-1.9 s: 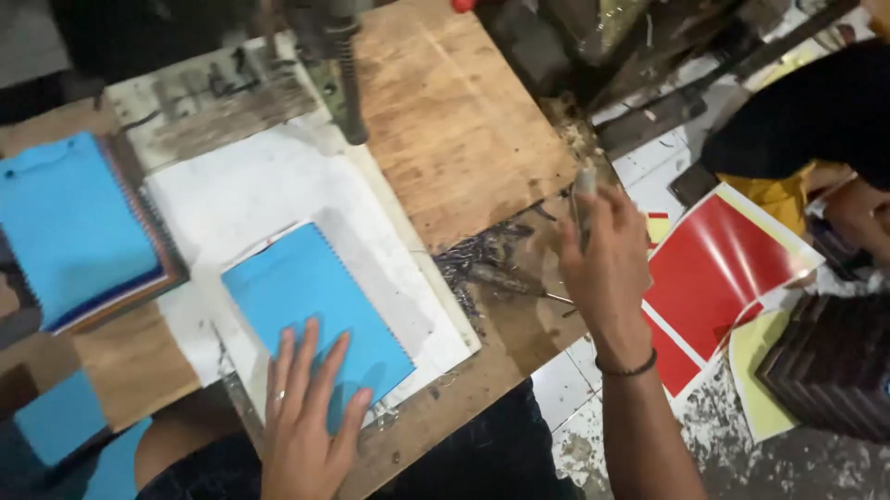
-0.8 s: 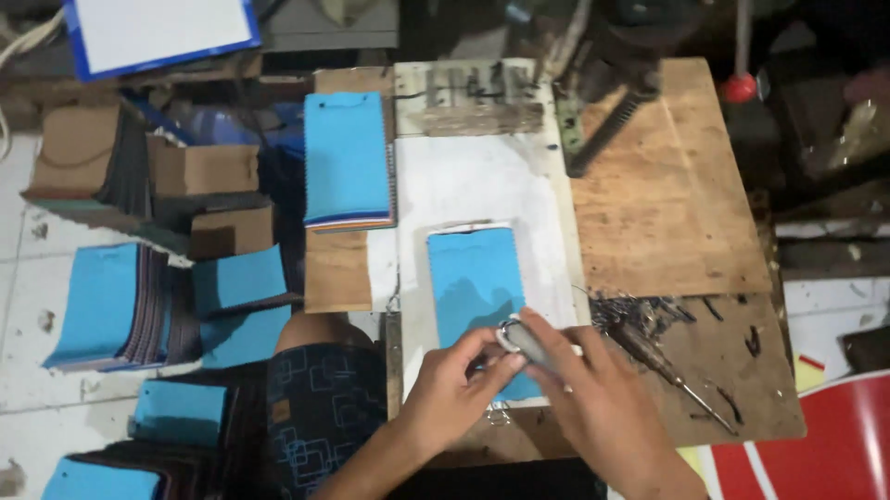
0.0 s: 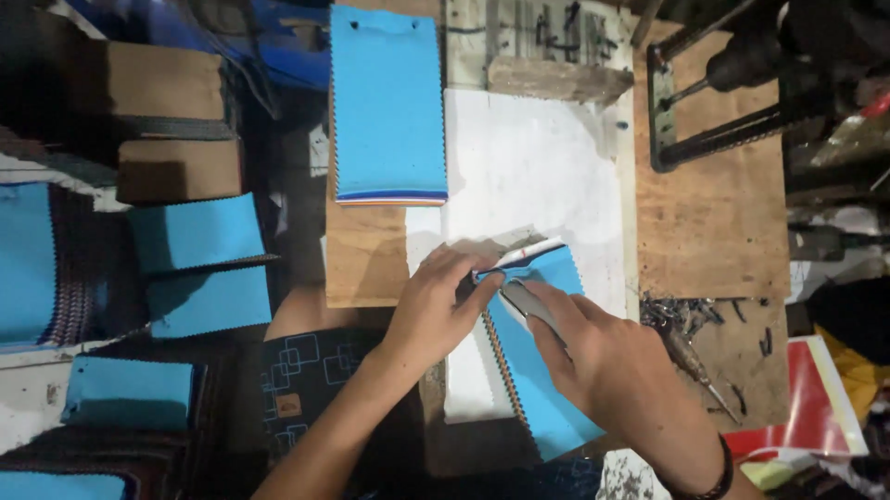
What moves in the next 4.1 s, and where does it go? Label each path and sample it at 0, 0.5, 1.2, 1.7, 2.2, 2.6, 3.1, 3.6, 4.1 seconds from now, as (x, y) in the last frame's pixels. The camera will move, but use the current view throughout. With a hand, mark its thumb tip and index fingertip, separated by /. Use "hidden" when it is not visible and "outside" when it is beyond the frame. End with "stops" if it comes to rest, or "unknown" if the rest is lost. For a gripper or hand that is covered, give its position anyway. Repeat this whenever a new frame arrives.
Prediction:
blue fabric swatch stack: (540, 354) (540, 351) (547, 353) (561, 354) (575, 375) (584, 377) (570, 346) (610, 364) (552, 336)
white and grey stapler: (534, 310) (523, 299) (518, 309) (527, 315) (713, 340) (756, 333) stops
left hand: (500, 283)/(495, 268) (498, 278)/(491, 270) (503, 277)/(501, 281) (495, 272)/(493, 282) (509, 345)/(466, 286) (579, 398)/(492, 333) (556, 332)/(496, 249) (552, 421)/(540, 388) (515, 439)/(504, 397)
right hand: (532, 331)/(529, 282) (528, 318)/(529, 285) (526, 328)/(518, 299) (533, 335)/(533, 315) (737, 316)/(732, 281) (725, 322)/(706, 294) (587, 375)/(579, 369) (656, 286)/(644, 258) (624, 298)/(612, 275)

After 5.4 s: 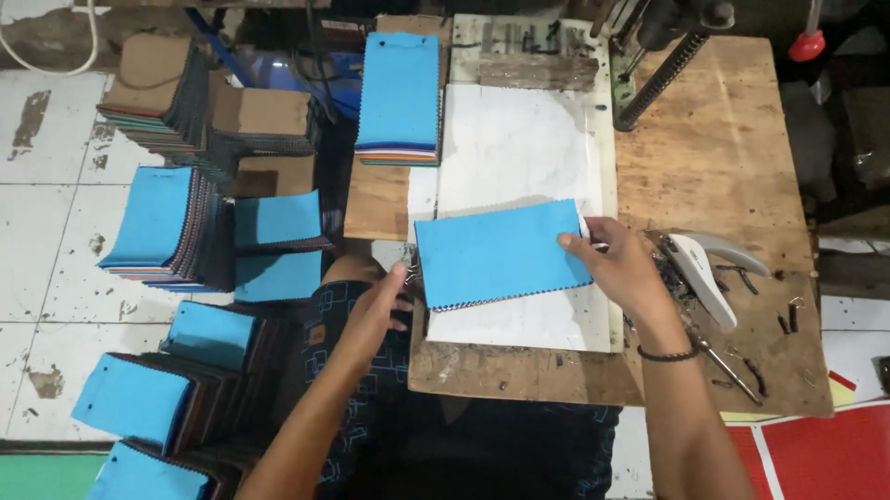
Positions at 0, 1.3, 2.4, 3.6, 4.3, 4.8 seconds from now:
blue fabric swatch stack: (503, 254) (515, 253) (555, 113) (550, 112) (557, 107) (558, 103)
left hand: (399, 265)/(405, 278) (466, 246)/(430, 247) (516, 96)/(486, 95) (505, 88)/(468, 89) (511, 72)/(461, 61) (489, 147)/(490, 112)
right hand: (568, 236)/(589, 225) (577, 240)/(594, 216) (632, 108)/(637, 93) (609, 104)/(623, 85) (633, 95)/(641, 84) (624, 172)/(628, 157)

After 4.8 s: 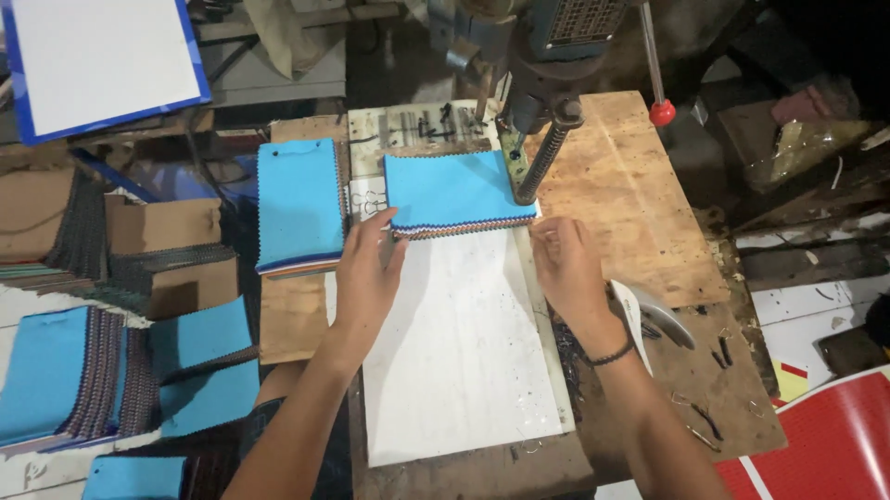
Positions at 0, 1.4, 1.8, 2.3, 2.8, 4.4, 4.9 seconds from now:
drill press lever with red knobs: (652, 58) (652, 58) (652, 58) (652, 58) (652, 58) outside outside
left hand: (400, 242)/(392, 211) (410, 241)/(404, 210) (414, 239)/(409, 211) (415, 240)/(408, 212) (415, 237)/(408, 208) (509, 232)/(495, 168) (511, 226)/(502, 161)
right hand: (537, 241)/(537, 227) (524, 232)/(533, 210) (529, 226)/(531, 209) (527, 224)/(533, 206) (529, 224)/(535, 204) outside unknown

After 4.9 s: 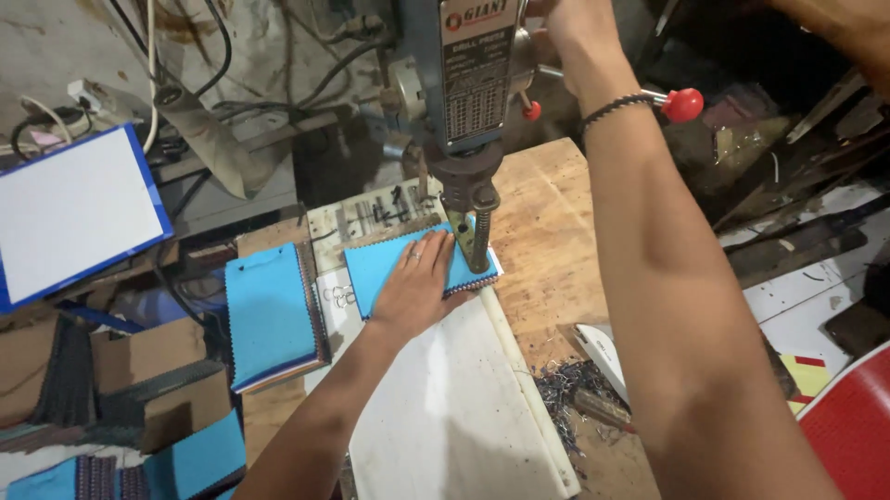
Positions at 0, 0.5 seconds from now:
drill press lever with red knobs: (559, 67) (563, 102)

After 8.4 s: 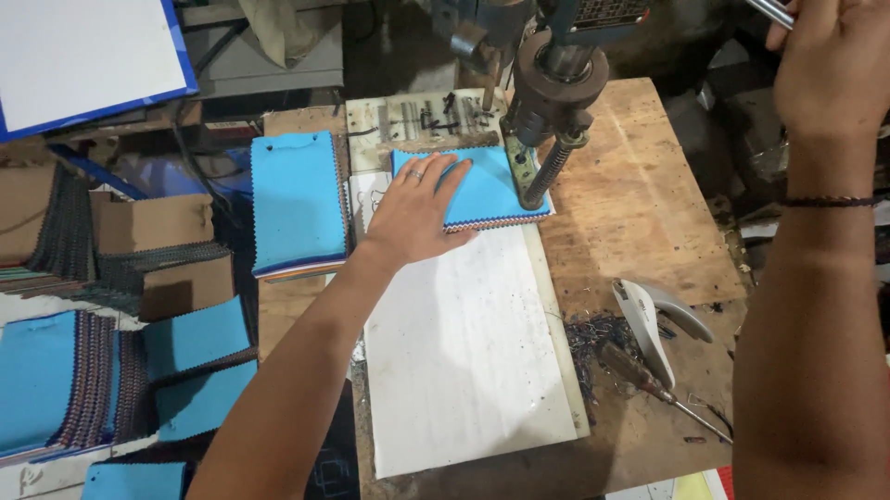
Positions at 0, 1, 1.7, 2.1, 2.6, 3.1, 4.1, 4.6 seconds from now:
drill press lever with red knobs: hidden (753, 14) (724, 9) (725, 10) (721, 15) (723, 23) (715, 35) (715, 39)
left hand: (473, 233)/(468, 164) (476, 231)/(467, 163) (476, 233)/(468, 165) (471, 236)/(472, 165) (477, 232)/(469, 163) (476, 234)/(468, 164) (470, 237)/(448, 165) (471, 237)/(448, 165)

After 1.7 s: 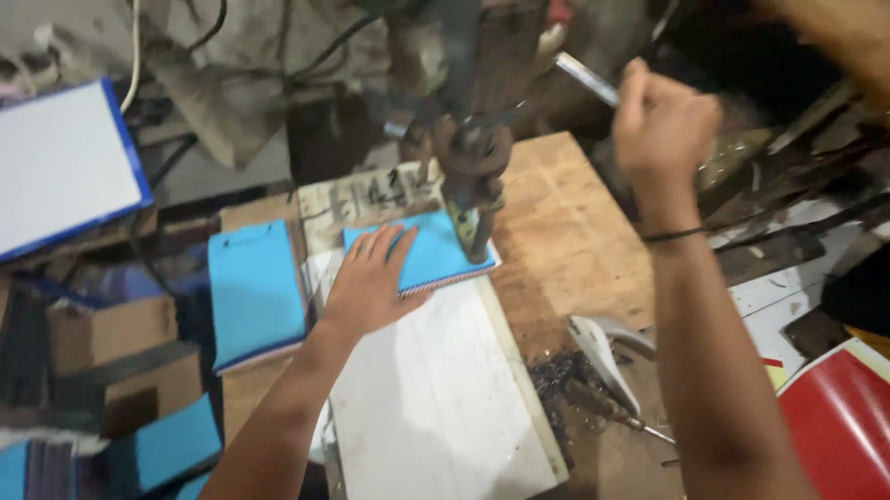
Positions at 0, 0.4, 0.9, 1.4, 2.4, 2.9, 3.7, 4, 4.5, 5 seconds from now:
drill press lever with red knobs: (592, 82) (593, 83) (590, 87) (590, 95) (590, 102) (592, 105) (590, 109) stops
left hand: (430, 290)/(412, 231) (427, 293)/(416, 230) (431, 290)/(413, 228) (431, 291)/(413, 229) (425, 295)/(395, 232) stops
right hand: (640, 62)/(642, 120) (636, 70)/(634, 132) (635, 72)/(647, 135) (630, 76)/(638, 145) (628, 87)/(622, 149) (622, 89)/(626, 152) (613, 95)/(594, 154) (604, 103)/(592, 152) stops

